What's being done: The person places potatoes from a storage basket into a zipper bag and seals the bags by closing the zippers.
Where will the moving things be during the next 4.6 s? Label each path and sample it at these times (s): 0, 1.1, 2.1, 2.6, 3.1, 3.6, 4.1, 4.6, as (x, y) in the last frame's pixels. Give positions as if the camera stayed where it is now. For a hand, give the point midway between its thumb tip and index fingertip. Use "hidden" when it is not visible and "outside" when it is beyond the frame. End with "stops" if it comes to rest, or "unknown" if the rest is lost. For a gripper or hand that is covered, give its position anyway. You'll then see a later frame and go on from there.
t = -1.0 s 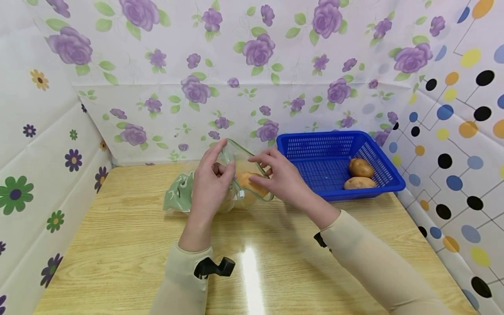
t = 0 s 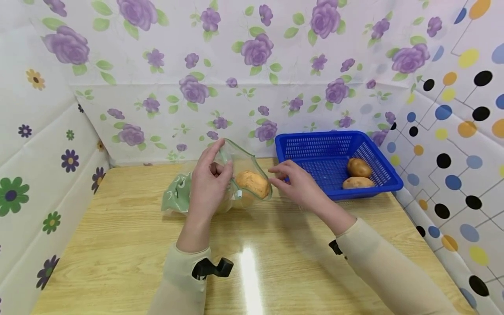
clear zipper bag with green seal: (226, 181) (234, 168) (239, 179) (242, 182) stops
round tan potato: (252, 184) (232, 166) hidden hidden hidden hidden hidden hidden
left hand: (227, 150) (210, 131) (229, 143) (237, 149) stops
right hand: (266, 176) (271, 147) (274, 162) (303, 155) (329, 153) (343, 159) (346, 169) (351, 176)

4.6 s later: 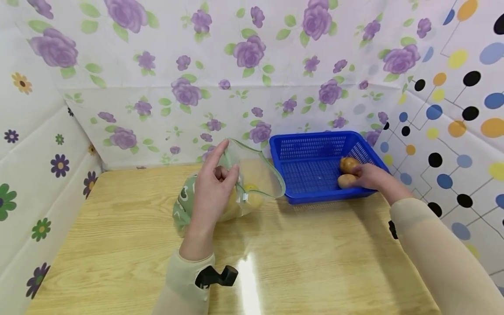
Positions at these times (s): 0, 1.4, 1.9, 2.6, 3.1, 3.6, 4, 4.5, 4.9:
oblong tan potato: (350, 181) (318, 153) (299, 154) (270, 169) (261, 174) hidden hidden hidden hidden
right hand: (345, 177) (313, 153) (294, 153) (268, 169) (254, 175) (271, 166) (293, 154) (315, 149) (329, 149)

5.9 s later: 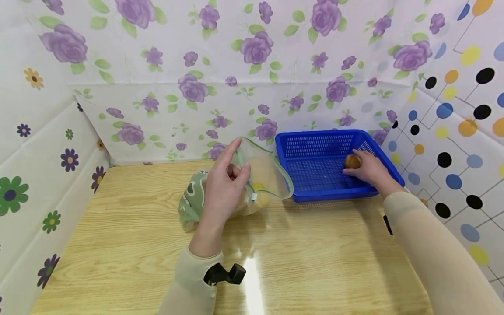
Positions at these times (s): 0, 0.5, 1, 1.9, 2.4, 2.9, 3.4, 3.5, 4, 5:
dark brown potato: (354, 162) (353, 163) (350, 165) (342, 154) (326, 149) (309, 153) (290, 168) (284, 169) (267, 173) (259, 180)
left hand: (243, 152) (243, 152) (243, 152) (243, 151) (244, 151) (243, 151) (244, 152) (244, 152) (243, 151) (234, 145)
right hand: (344, 159) (345, 162) (346, 162) (336, 152) (318, 150) (306, 152) (284, 166) (280, 168) (265, 169) (256, 150)

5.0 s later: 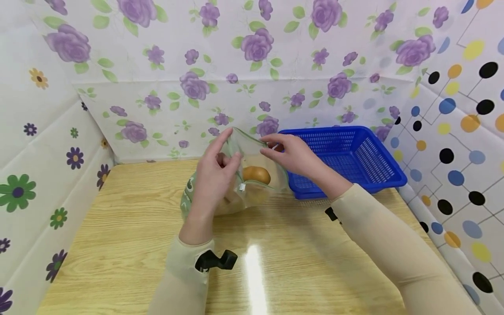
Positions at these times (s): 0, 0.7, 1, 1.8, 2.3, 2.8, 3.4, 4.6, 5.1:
clear zipper bag with green seal: (242, 178) (243, 172) (246, 172) (250, 168) (243, 164) (237, 163) (238, 166) (245, 168) (246, 168)
dark brown potato: (256, 176) (245, 177) (247, 182) (251, 173) (233, 161) (218, 158) (215, 159) (228, 160) (231, 160)
left hand: (234, 142) (230, 143) (239, 155) (235, 166) (214, 160) (199, 140) (194, 129) (209, 132) (213, 131)
right hand: (257, 147) (257, 137) (257, 131) (266, 124) (282, 125) (285, 138) (287, 131) (294, 137) (291, 136)

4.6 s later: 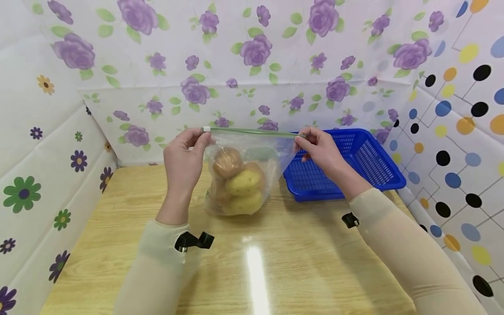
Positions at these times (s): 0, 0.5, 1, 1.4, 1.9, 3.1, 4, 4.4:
left hand: (208, 135) (213, 134) (222, 133) (225, 133) (226, 134) (222, 134) (220, 132) (217, 132)
right hand: (292, 139) (289, 138) (261, 126) (239, 129) (230, 131) (236, 134) (244, 135) (247, 136)

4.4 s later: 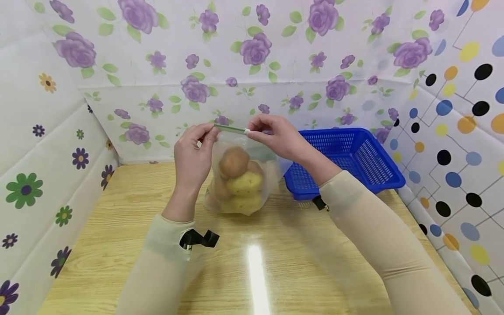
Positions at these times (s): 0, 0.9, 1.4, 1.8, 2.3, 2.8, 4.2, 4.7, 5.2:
clear zipper bag with green seal: (243, 171) (241, 171) (240, 171) (238, 171) (236, 170) stops
dark brown potato: (234, 162) (232, 162) (230, 163) (229, 162) (227, 162) (224, 162) (220, 162) stops
left hand: (216, 131) (209, 132) (206, 132) (203, 131) (198, 131) (195, 131) (188, 131) stops
right hand: (245, 134) (250, 137) (252, 138) (255, 138) (259, 139) (265, 140) (279, 141) (287, 140) (289, 139)

